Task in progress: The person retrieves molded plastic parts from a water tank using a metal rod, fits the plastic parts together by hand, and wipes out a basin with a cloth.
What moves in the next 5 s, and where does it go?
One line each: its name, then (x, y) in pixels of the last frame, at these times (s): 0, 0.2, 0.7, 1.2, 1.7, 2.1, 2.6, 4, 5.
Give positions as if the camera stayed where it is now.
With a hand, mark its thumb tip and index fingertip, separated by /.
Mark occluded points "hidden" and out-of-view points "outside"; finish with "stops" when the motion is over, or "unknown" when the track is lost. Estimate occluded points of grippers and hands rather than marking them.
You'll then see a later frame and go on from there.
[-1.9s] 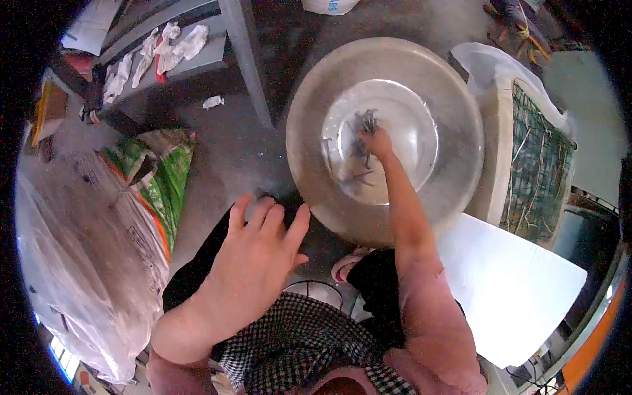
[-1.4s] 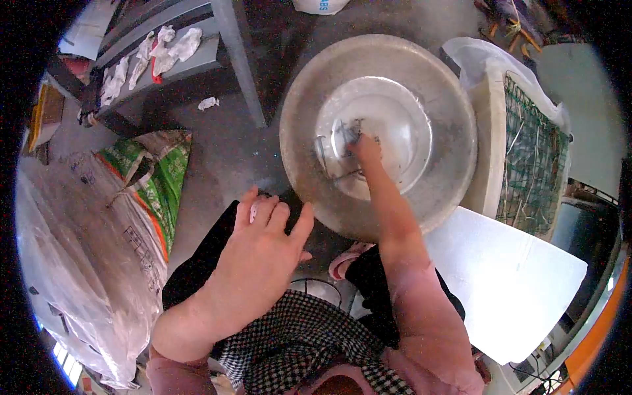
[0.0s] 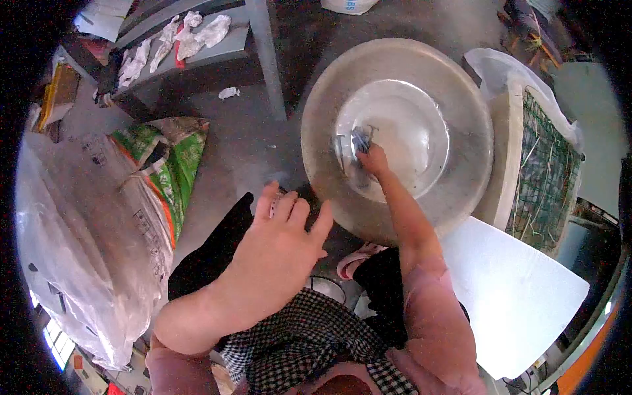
bunch of grey plastic sprues: (359, 146) (345, 142) (394, 135) outside hidden hidden hidden hidden hidden
left hand: (320, 248)/(323, 204) (321, 246)/(322, 202) (316, 233)/(312, 199) (361, 236)/(372, 206) (390, 295)/(414, 268) (370, 308)/(390, 282) (357, 259)/(360, 229) (361, 232)/(364, 216) (364, 249)/(370, 232)
right hand: (356, 154)/(364, 149) (339, 152)/(351, 146) (384, 134)/(389, 134) outside outside (380, 390)/(387, 380) outside (433, 271)/(441, 264) (435, 268)/(443, 262)

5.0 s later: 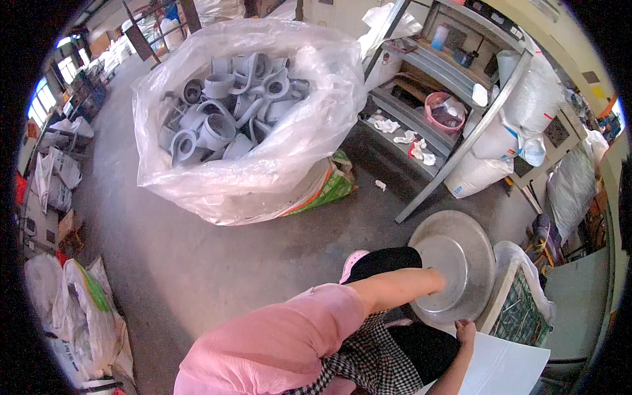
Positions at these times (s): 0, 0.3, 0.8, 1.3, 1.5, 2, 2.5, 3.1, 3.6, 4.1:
grey plastic jug top with handle: hidden hidden hidden hidden hidden (179, 122) (276, 70) (505, 264) (510, 274) (514, 274)
left hand: (426, 296)/(431, 291) (426, 297)/(432, 291) (426, 296)/(432, 292) (460, 259)/(467, 246) (340, 100)/(336, 81) (201, 117)/(194, 115) (291, 95)/(276, 74) (478, 280)/(496, 280) (485, 295)/(510, 280) (494, 294)/(506, 282)
right hand: (456, 323)/(459, 324) (456, 323)/(459, 323) (461, 320)/(464, 320) (465, 321)/(467, 321) (464, 318)/(465, 320) (456, 310)/(459, 310) (469, 276)/(469, 274) (504, 283)/(498, 274) (505, 287)/(508, 277) (509, 291)/(509, 281)

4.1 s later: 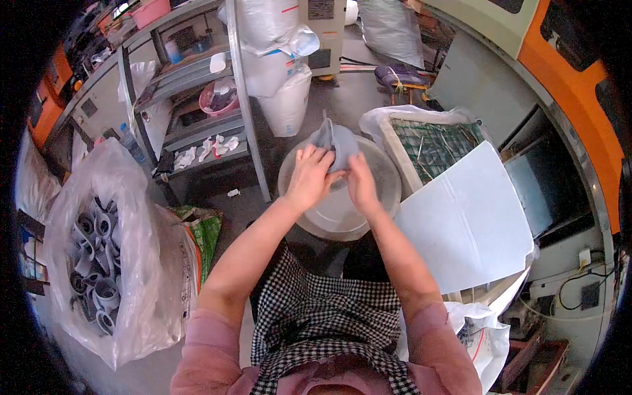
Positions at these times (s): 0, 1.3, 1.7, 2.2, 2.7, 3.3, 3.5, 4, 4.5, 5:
grey plastic jug top with handle: (335, 144) (267, 147) (296, 199) (211, 195) (153, 201) (86, 256) (82, 260) hidden hidden hidden
grey plastic jug top with handle: hidden hidden hidden hidden (91, 302) (66, 295) (54, 292) (62, 263) (64, 248) (91, 244)
left hand: (337, 176)/(332, 157) (238, 142)/(259, 145) (286, 191)/(294, 200) (117, 258)/(123, 257) (91, 282)/(91, 288) (71, 290)/(73, 289) (75, 298)/(69, 291) (97, 287)/(85, 272) (104, 278)/(90, 258) (82, 282)/(112, 274)
right hand: (345, 159)/(343, 152) (489, 331)/(488, 328) (342, 221)/(337, 199) (264, 192)/(254, 179) (174, 195)/(188, 199) (100, 250)/(114, 250) (100, 265)/(106, 253) (71, 271)/(80, 272) (92, 250)/(88, 253) (109, 236)/(113, 237)

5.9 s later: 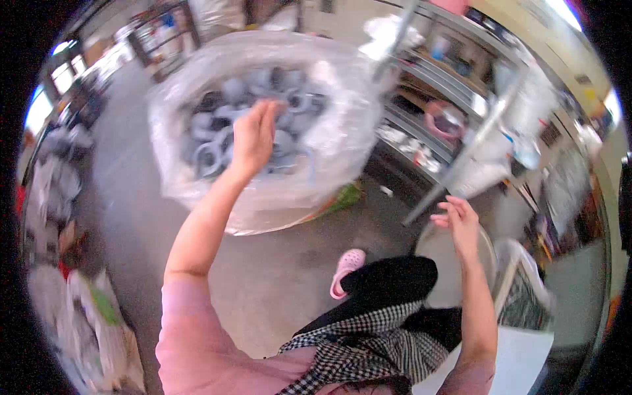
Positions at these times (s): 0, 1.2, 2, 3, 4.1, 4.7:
grey plastic jug top with handle: hidden hidden outside outside outside (494, 388)
large white foam board: (513, 360) outside (509, 393) outside outside (497, 380)
long metal rod: hidden outside (472, 393) outside outside outside
left hand: (273, 108)/(276, 111) outside outside outside outside outside
right hand: (450, 205)/(446, 197) outside outside unknown

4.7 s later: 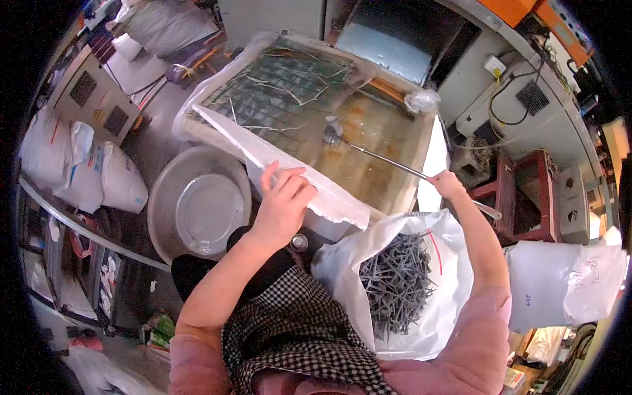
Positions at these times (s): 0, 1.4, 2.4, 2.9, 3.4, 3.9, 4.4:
large white foam board: (286, 173) (276, 179) (313, 151) stops
long metal rod: (410, 171) (376, 139) (440, 171) (396, 197) stops
small white foam board: (434, 160) (434, 160) (434, 160) (434, 160) (442, 178) (440, 163) (437, 160)
left hand: (299, 204)/(311, 194) (300, 202)/(302, 195) (261, 229)/(255, 202) (220, 248)/(209, 229) (204, 259)/(190, 240) (203, 243)/(191, 227) (203, 228)/(192, 212)
right hand: (430, 180)/(433, 181) (395, 148)/(396, 146) (486, 209)/(486, 203) (452, 181)/(451, 167) (436, 184)/(433, 161) (429, 192)/(428, 180) (413, 181)/(419, 177)

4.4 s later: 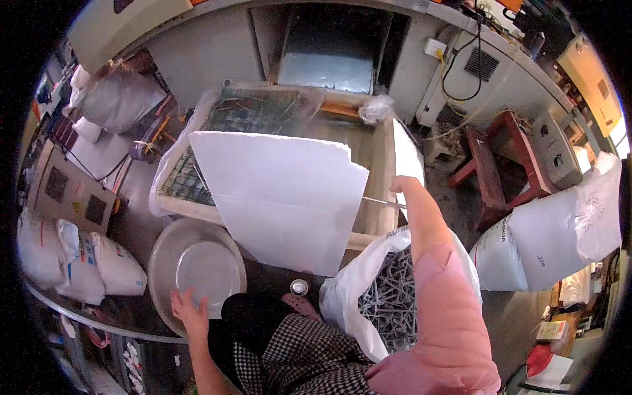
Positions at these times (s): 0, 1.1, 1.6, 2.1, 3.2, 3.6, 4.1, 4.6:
left hand: (202, 302)/(189, 290) (213, 281)/(202, 267) (218, 281)/(205, 268) (221, 279)/(207, 264) (183, 256)/(195, 234) (208, 254)/(226, 255) unknown
right hand: (389, 194)/(394, 187) (388, 186)/(387, 183) (396, 187)/(398, 171) (406, 179)/(403, 174) (173, 272)/(176, 243) (196, 278)/(196, 281) (213, 299)/(211, 297) (208, 310)/(205, 306)

